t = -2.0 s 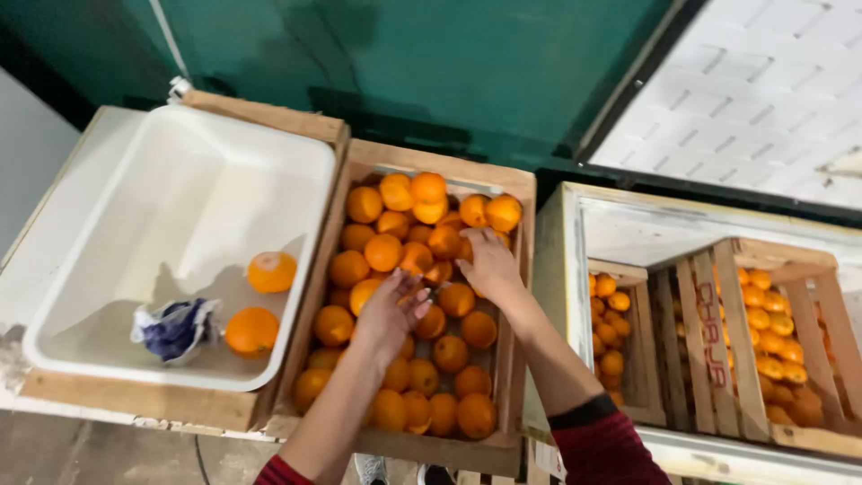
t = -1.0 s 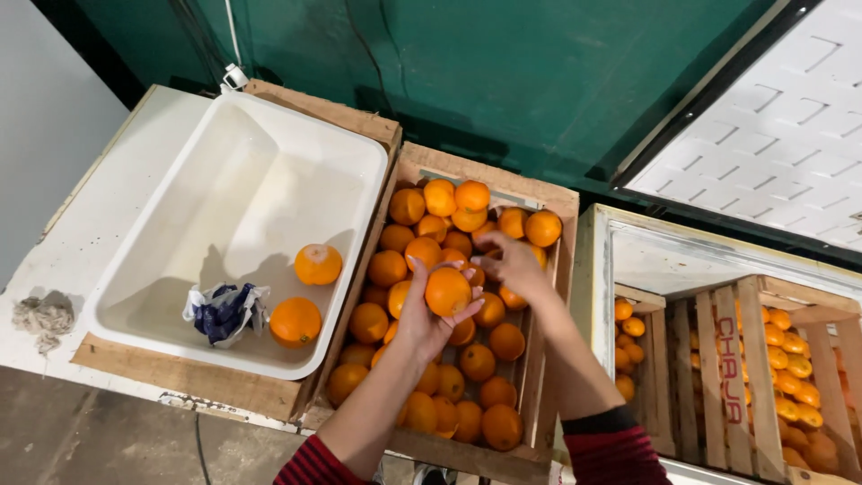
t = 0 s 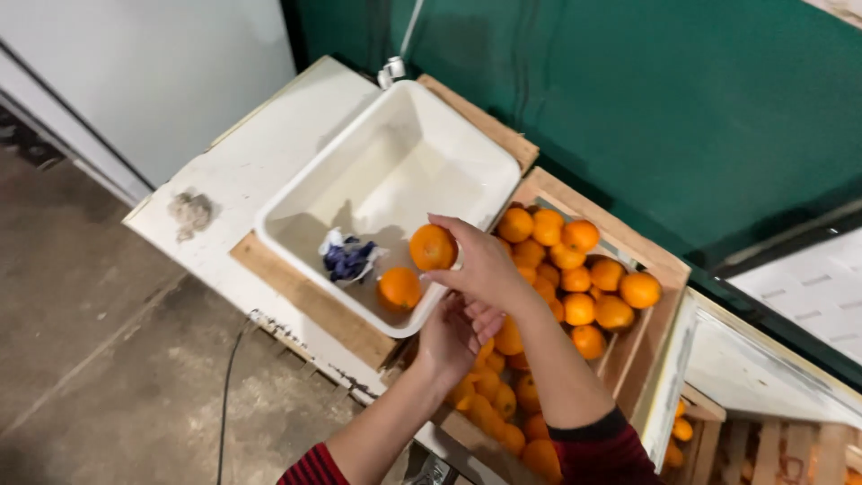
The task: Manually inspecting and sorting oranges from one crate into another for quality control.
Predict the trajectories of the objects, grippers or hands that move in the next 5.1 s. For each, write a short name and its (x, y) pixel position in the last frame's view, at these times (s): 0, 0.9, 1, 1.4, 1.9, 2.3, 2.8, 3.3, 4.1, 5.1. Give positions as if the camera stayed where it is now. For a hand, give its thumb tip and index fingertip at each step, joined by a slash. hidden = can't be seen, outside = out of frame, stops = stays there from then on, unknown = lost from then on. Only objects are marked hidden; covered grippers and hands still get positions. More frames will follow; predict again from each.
orange: (432, 248) (390, 246) stops
orange: (516, 268) (516, 268) (516, 268) (522, 264) (573, 310) (542, 304) (505, 300) (520, 338) (512, 342) (511, 330)
orange: hidden hidden hidden hidden hidden (558, 275) (533, 282) (611, 283) (535, 298) (528, 284)
left hand: (456, 294)/(478, 290) (476, 299)/(497, 301) (484, 300)/(503, 301) (491, 286)/(513, 300) (550, 302)/(564, 297) (543, 298)/(545, 279) (493, 263)/(512, 276) (530, 288)/(544, 316) (516, 274)/(547, 300) (499, 263)/(547, 284)
right hand: (425, 277)/(431, 216) (515, 233)/(525, 219) (520, 252)/(537, 238) (516, 284)/(532, 250) (543, 330)/(576, 287) (587, 274)/(575, 260) (520, 296)/(537, 270) (633, 271)/(623, 259) (627, 292)/(632, 269) (642, 305)/(661, 280)

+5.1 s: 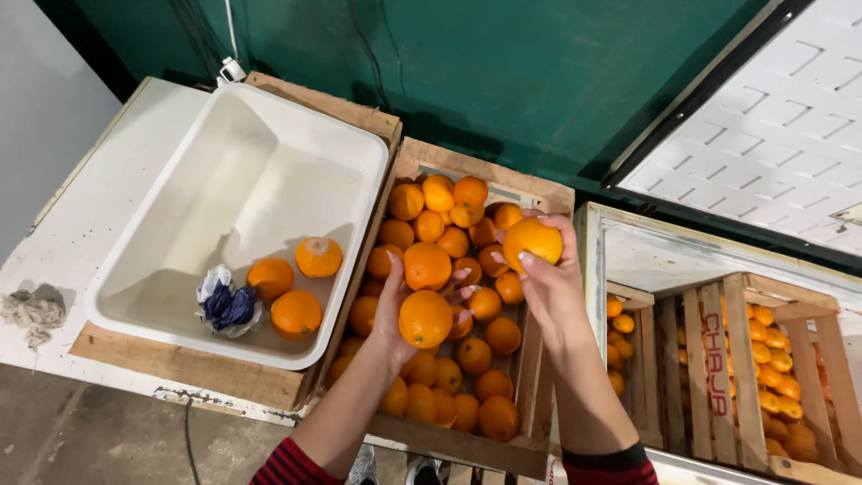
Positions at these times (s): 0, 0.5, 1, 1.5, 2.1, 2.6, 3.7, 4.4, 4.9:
orange: (424, 318) (417, 318) (421, 315) (422, 316) (425, 312) (610, 327) (619, 341) hidden hidden
orange: (426, 267) (410, 261) (409, 262) (411, 262) (414, 260) (614, 269) (606, 313) hidden hidden
orange: (532, 244) (463, 283) (457, 279) (459, 280) (462, 277) hidden (641, 321) hidden hidden
orange: hidden hidden (521, 251) (528, 234) (516, 275) (703, 300) hidden hidden hidden
left hand: (388, 255)/(446, 259) (365, 255)/(431, 247) (366, 257)/(428, 249) (367, 256)/(429, 248) (371, 255)/(437, 247) (576, 248)/(627, 266) (618, 313)/(606, 329) (645, 252)/(640, 257) (405, 236)/(414, 237)
right hand: (530, 254)/(542, 221) (539, 257)/(500, 237) (511, 269)/(526, 238) (566, 231)/(524, 207) (480, 291)/(516, 250) (671, 309)/(730, 294) (666, 347)/(644, 339) (692, 306)/(681, 298) (484, 254)/(486, 241)

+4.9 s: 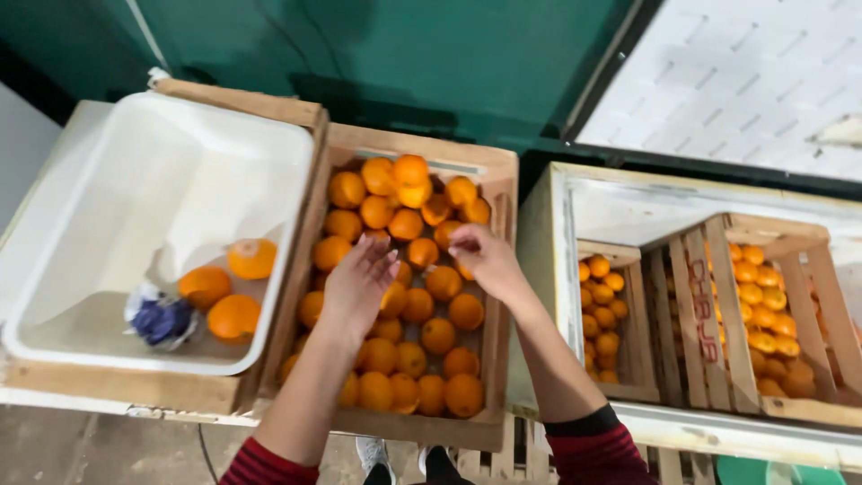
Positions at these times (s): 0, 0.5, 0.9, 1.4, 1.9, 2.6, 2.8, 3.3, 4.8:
orange: (466, 267) (440, 289) (403, 279) (380, 299) (372, 306) (382, 333) (384, 329) (376, 335) (363, 318)
orange: (443, 283) (443, 283) (443, 283) (424, 318) (443, 271) (454, 271) (405, 269) (397, 269) (359, 259)
orange: hidden hidden hidden hidden hidden (428, 308) (428, 308) (444, 287) (401, 278)
left hand: (362, 241)/(373, 241) (322, 254)/(362, 264) (347, 258)/(397, 266) (359, 267)/(387, 270) (346, 258)/(369, 281) (365, 268)/(419, 279) (363, 266)/(414, 281) (356, 269)/(413, 266) (306, 263)/(372, 243)
right hand: (454, 249)/(455, 233) (442, 314)/(447, 270) (413, 316)/(412, 238) (429, 335)/(423, 306) (434, 299)/(439, 252) (475, 233)/(449, 248) (467, 226)/(454, 217) (440, 297)/(452, 272) (452, 332)/(446, 323)

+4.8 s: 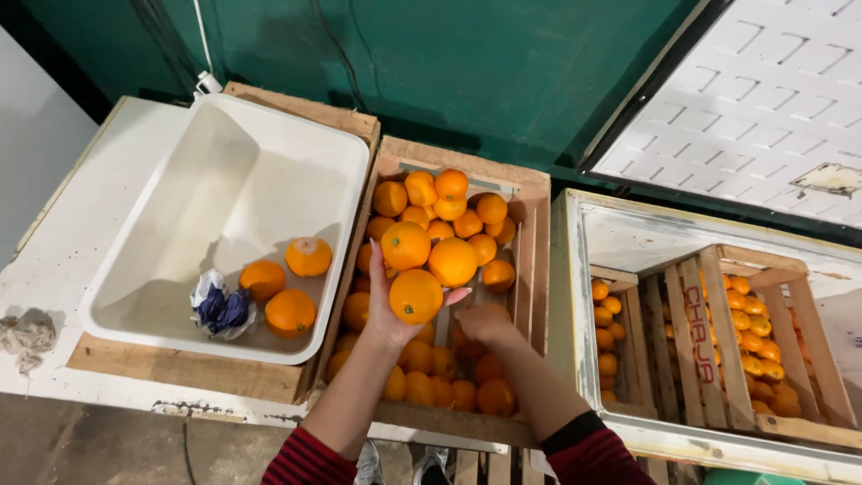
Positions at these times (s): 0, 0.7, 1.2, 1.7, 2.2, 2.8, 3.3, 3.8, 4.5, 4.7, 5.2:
orange: (415, 296) (405, 296) (411, 300) (466, 296) (656, 330) (616, 372) hidden hidden hidden hidden hidden
orange: (405, 247) (391, 246) (399, 248) (458, 243) (663, 287) (613, 344) hidden hidden hidden hidden hidden
orange: (453, 261) (441, 257) (446, 263) (502, 264) hidden hidden hidden hidden hidden hidden hidden
orange: (467, 338) (510, 258) (506, 240) (534, 241) (689, 318) (626, 372) hidden hidden hidden hidden hidden
orange: (498, 275) (498, 275) (498, 275) (498, 275) (498, 275) (498, 275) (498, 275) (498, 275) (480, 279) (475, 280) (389, 252)
left hand: (369, 243)/(424, 230) (355, 246)/(415, 230) (364, 245)/(422, 233) (422, 236)/(477, 230) (654, 269)/(679, 291) (621, 332)/(617, 349) (632, 314)/(611, 327) (603, 245)/(601, 255) (391, 246)/(407, 248) (393, 245)/(410, 247) (359, 238)/(402, 238)
right hand: (468, 331)/(461, 323) (529, 250)/(502, 228) (531, 247)/(520, 208) (549, 254)/(556, 213) (730, 322)/(723, 311) (662, 365)/(645, 366) (716, 399)/(695, 400) (666, 291)/(661, 284) (465, 281)/(481, 263) (470, 293)/(488, 270) (460, 251)/(463, 235)

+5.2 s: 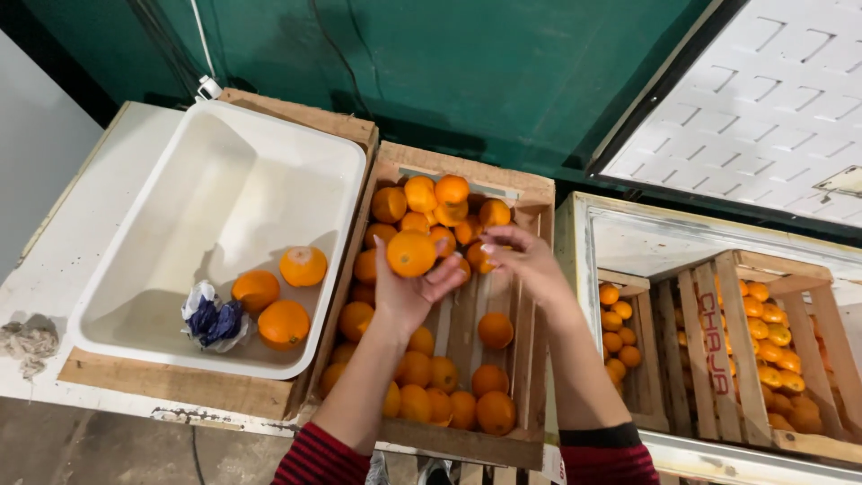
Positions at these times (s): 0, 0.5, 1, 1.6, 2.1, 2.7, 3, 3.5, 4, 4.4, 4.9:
orange: (411, 253) (418, 265) (434, 280) (435, 298) (437, 302) (421, 292) (422, 285) (417, 288) (416, 284) (419, 286) (539, 286)
orange: (496, 330) (491, 313) (519, 251) (442, 244) (447, 248) (418, 237) (409, 234) (397, 233) (393, 233) (398, 235) (535, 228)
orange: hidden hidden hidden hidden hidden (510, 231) (488, 223) (446, 244) (444, 243) (446, 246) (565, 251)
orange: (457, 265) (457, 265) (457, 265) (457, 265) (457, 265) (457, 265) (457, 265) (465, 257) (474, 249) (520, 222) (605, 242)
left hand: (380, 239)/(424, 238) (394, 234)/(423, 238) (421, 239)/(441, 254) (430, 253)/(451, 236) (428, 255)/(445, 223) (379, 232)/(444, 227) (370, 232)/(441, 223) (359, 236)/(427, 216) (355, 236)/(422, 218) (359, 234)/(425, 217) (497, 222)/(553, 229)
right hand: (485, 253)/(487, 235) (477, 313)/(482, 306) (536, 225)/(508, 225) (467, 259)/(467, 241) (423, 293)/(421, 272) (532, 216)/(521, 207) (566, 205)/(536, 204) (460, 268)/(466, 245) (479, 232)/(473, 226) (548, 209)/(512, 198) (636, 253)/(626, 222)

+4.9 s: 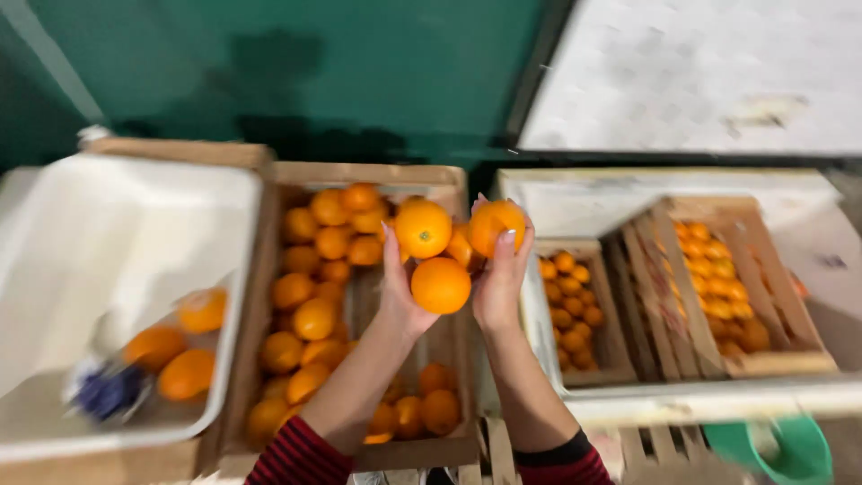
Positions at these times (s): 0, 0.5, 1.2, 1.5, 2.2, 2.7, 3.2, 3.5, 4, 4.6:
orange: (440, 286) (619, 320) hidden hidden hidden hidden hidden hidden hidden hidden
orange: (423, 229) (627, 283) hidden hidden hidden hidden hidden hidden hidden hidden
orange: (497, 228) (661, 305) hidden hidden hidden hidden hidden hidden hidden hidden
orange: (360, 198) (360, 198) (360, 198) (360, 198) (360, 198) (337, 211) (292, 291) (293, 287) (309, 300) (296, 297)
orange: (413, 209) (413, 209) (413, 209) (413, 209) (413, 209) (413, 209) (399, 218) (390, 224) (367, 213) (281, 254)
left hand: (384, 230)/(446, 224) (611, 267)/(625, 286) (610, 276)/(595, 288) (581, 242)/(575, 248) (292, 256)/(307, 247) (276, 262)/(296, 255) (267, 260)/(290, 264) (272, 261)/(290, 263) (297, 257)/(316, 266) (247, 246)/(301, 241)
right hand: (515, 236)/(513, 204) (676, 305)/(668, 305) (710, 349)/(701, 353) (675, 282)/(673, 278) (367, 214)/(374, 204) (323, 212)/(343, 200) (363, 243)/(367, 212) (386, 241)/(385, 204) (377, 192)/(361, 191) (373, 204)/(378, 195)

